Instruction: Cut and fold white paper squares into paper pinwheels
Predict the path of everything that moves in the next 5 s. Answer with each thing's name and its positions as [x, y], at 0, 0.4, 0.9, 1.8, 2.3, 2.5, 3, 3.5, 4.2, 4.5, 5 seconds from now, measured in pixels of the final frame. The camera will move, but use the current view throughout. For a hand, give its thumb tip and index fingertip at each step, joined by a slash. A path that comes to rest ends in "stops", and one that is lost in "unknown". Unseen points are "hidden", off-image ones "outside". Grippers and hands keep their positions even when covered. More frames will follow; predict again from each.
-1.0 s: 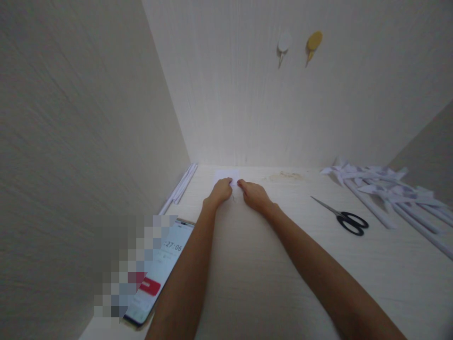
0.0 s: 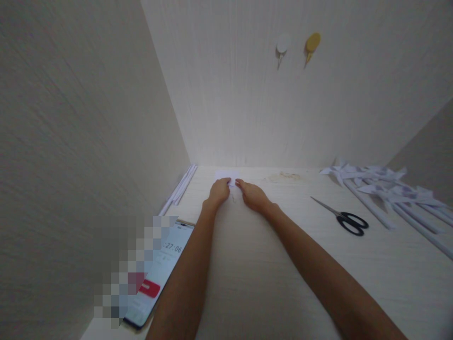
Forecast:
white paper square: [230, 178] [230, 177] [230, 177] [229, 177] [230, 178] [230, 178] [230, 179] [232, 178] [229, 166] [237, 172] [246, 177]
right hand: [245, 191]/[237, 181] [239, 192]/[236, 180] [239, 190]/[237, 177] [235, 182]/[233, 185] [235, 182]/[234, 185] [235, 182]/[235, 185] [235, 182]/[235, 185] [240, 177]/[238, 172] [243, 177]/[240, 165] [248, 178]/[249, 164] [257, 182]/[259, 170]

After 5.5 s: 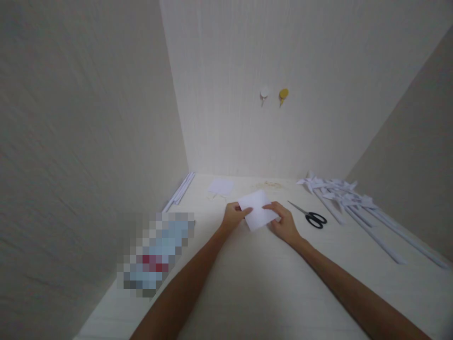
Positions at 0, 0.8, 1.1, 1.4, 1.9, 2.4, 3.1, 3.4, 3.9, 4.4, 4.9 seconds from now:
white paper square: [258, 210] [276, 223] [275, 231] [275, 234] [270, 235] [265, 232] stops
left hand: [254, 208]/[250, 209] [266, 237]/[261, 213] [257, 245]/[266, 239] [264, 257]/[268, 246] [259, 257]/[261, 241] [261, 267]/[262, 244] [262, 275]/[268, 247] [261, 274]/[267, 247] [261, 273]/[267, 247] [261, 274]/[264, 249] [259, 271]/[263, 248]
right hand: [271, 218]/[262, 210] [284, 215]/[285, 207] [279, 217]/[278, 217] [278, 219]/[273, 218] [282, 232]/[267, 220] [286, 238]/[266, 231] [282, 240]/[266, 233] [281, 242]/[265, 236] [280, 245]/[264, 239] stops

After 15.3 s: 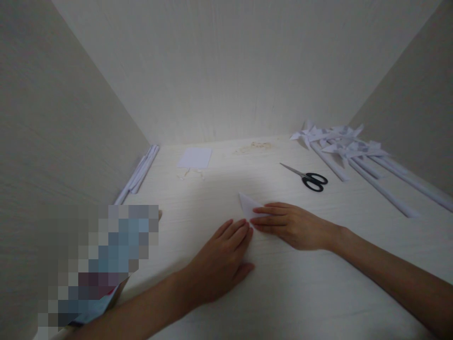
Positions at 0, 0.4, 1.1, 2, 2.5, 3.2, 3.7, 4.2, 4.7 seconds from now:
white paper square: [249, 212] [250, 212] [258, 212] [258, 228] [258, 225] [241, 216] stops
left hand: [252, 265]/[255, 232] [253, 264]/[255, 232] [254, 259]/[255, 233] [248, 253]/[250, 227] [247, 251]/[249, 227] [235, 226]/[234, 207] [251, 243]/[256, 230] [256, 272]/[258, 227] [246, 310]/[253, 249]
right hand: [273, 233]/[253, 231] [275, 240]/[253, 230] [274, 212]/[260, 210] [281, 253]/[259, 233] [281, 245]/[262, 232] [271, 233]/[258, 204] [268, 227]/[255, 204] [268, 223]/[254, 203] [268, 220]/[254, 202]

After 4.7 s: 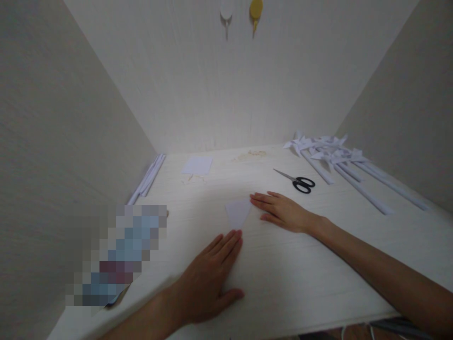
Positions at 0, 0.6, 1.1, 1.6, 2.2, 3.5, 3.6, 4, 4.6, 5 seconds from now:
white paper square: [238, 212] [239, 201] [242, 188] [237, 190] [240, 191] [258, 191] stops
left hand: [240, 293]/[246, 241] [236, 246]/[233, 221] [246, 211]/[242, 194] [250, 210]/[253, 198] [233, 202]/[237, 193] [249, 222]/[255, 212] stops
right hand: [261, 218]/[249, 202] [260, 215]/[255, 201] [261, 213]/[255, 202] [261, 209]/[258, 203] [262, 208]/[259, 201] [258, 214]/[249, 191] [263, 207]/[255, 184] [275, 191]/[272, 173] [261, 211]/[253, 189] [271, 195]/[268, 177]

